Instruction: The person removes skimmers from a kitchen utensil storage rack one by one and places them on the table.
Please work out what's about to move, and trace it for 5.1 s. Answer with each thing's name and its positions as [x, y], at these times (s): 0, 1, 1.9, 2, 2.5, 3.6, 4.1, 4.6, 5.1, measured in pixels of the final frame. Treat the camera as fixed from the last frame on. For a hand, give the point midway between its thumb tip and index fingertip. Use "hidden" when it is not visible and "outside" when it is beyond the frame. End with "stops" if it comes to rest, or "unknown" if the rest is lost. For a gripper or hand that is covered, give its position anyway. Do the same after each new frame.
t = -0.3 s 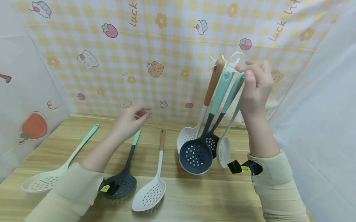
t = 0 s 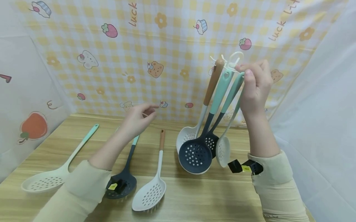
white skimmer with wooden handle: [201, 118] [201, 118] [201, 118] [201, 118] [201, 118] [199, 118] [195, 118] [187, 116] [178, 118]
left hand: [156, 110] [180, 108] [197, 117] [198, 117] [200, 119] [198, 117] [195, 115] [187, 114] [178, 115]

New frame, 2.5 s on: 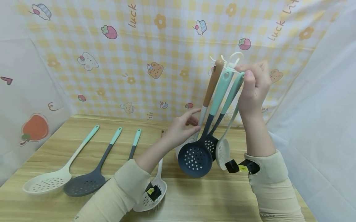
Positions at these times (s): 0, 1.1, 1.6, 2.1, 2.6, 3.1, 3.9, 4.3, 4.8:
white skimmer with wooden handle: [201, 118] [198, 119] [195, 118] [187, 116] [178, 118] [171, 120] [154, 118] [145, 118] [130, 120]
left hand: [200, 119] [198, 118] [195, 116] [187, 114] [178, 115] [170, 117] [153, 116] [145, 115] [129, 116]

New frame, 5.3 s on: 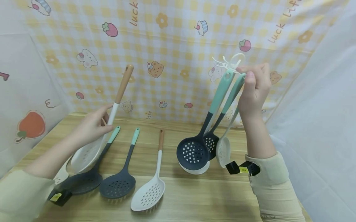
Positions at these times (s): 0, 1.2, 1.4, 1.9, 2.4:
white skimmer with wooden handle: [111, 120] [64, 122] [56, 122] [44, 128] [41, 133]
left hand: [110, 115] [63, 118] [52, 118] [40, 124] [36, 129]

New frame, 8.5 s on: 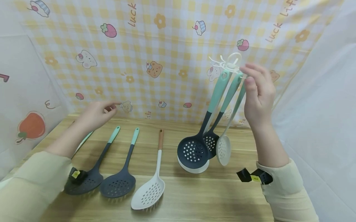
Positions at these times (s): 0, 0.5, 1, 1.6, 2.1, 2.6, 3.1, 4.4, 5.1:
left hand: [116, 106] [135, 96] [157, 84] [181, 68] [210, 55] [224, 60] [221, 67] stops
right hand: [243, 72] [252, 76] [256, 88] [254, 102] [245, 109] [238, 110] [234, 111] [231, 121] [234, 123]

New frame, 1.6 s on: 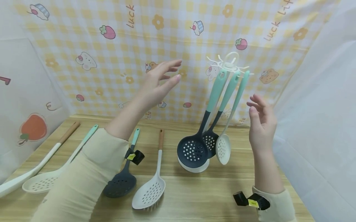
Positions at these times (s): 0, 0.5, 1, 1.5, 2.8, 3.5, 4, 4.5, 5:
cream skimmer with mint handle: [230, 118] [230, 118] [230, 118] [231, 118] [231, 118] [234, 120] [244, 119] [242, 124] [240, 131]
left hand: [179, 68] [208, 55] [222, 59] [219, 67] [219, 67] stops
right hand: [252, 101] [244, 108] [237, 109] [233, 110] [230, 120] [233, 122] [242, 122] [241, 125] [240, 128]

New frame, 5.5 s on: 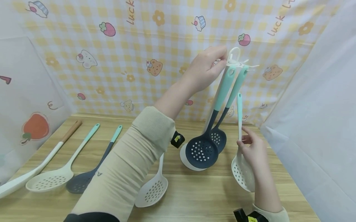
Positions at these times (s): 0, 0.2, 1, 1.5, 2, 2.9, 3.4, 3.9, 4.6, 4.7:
cream skimmer with mint handle: [240, 139] [238, 141] [233, 147] [230, 151] [231, 153] [229, 157] [227, 158] stops
right hand: [239, 134] [237, 136] [232, 144] [230, 149] [231, 151] [229, 156] [227, 157] [226, 159] [226, 158] [227, 156]

